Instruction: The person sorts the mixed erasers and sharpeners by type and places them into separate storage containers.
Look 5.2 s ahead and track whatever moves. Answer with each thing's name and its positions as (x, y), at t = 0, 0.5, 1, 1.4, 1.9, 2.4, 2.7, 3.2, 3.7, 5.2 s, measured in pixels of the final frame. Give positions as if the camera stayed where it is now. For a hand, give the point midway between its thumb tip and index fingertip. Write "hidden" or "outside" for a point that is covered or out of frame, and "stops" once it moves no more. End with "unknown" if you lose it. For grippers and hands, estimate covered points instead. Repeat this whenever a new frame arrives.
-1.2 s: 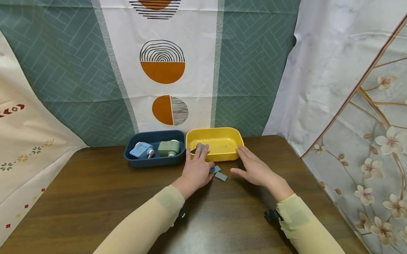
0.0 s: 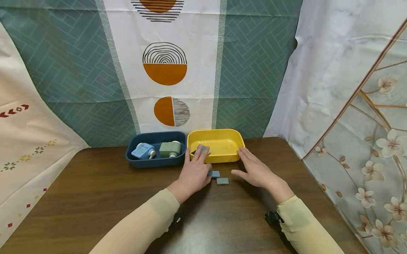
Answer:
blue rectangular eraser: (214, 174) (212, 169) (210, 161) (207, 155) (205, 147) (204, 142) (204, 140) (202, 138) (203, 137) (201, 147)
left hand: (208, 175) (206, 169) (203, 162) (201, 156) (200, 148) (198, 143) (199, 141) (196, 139) stops

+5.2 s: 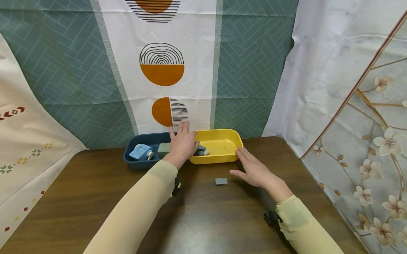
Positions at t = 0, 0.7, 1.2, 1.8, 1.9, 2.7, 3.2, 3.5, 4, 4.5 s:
left hand: (195, 137) (200, 142) (203, 148) (210, 159) (211, 161) (217, 173) (219, 177) (218, 180) stops

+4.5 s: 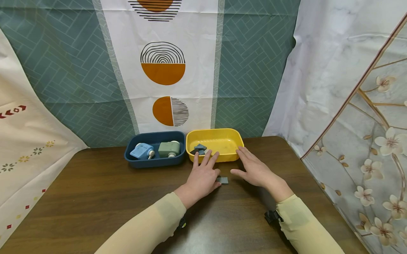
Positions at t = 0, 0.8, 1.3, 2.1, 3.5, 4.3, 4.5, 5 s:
gray rectangular eraser: (223, 181) (222, 179) (221, 174) (216, 160) (210, 144) stops
left hand: (218, 180) (218, 179) (217, 175) (211, 160) (206, 144) (202, 144) (203, 144) (206, 142)

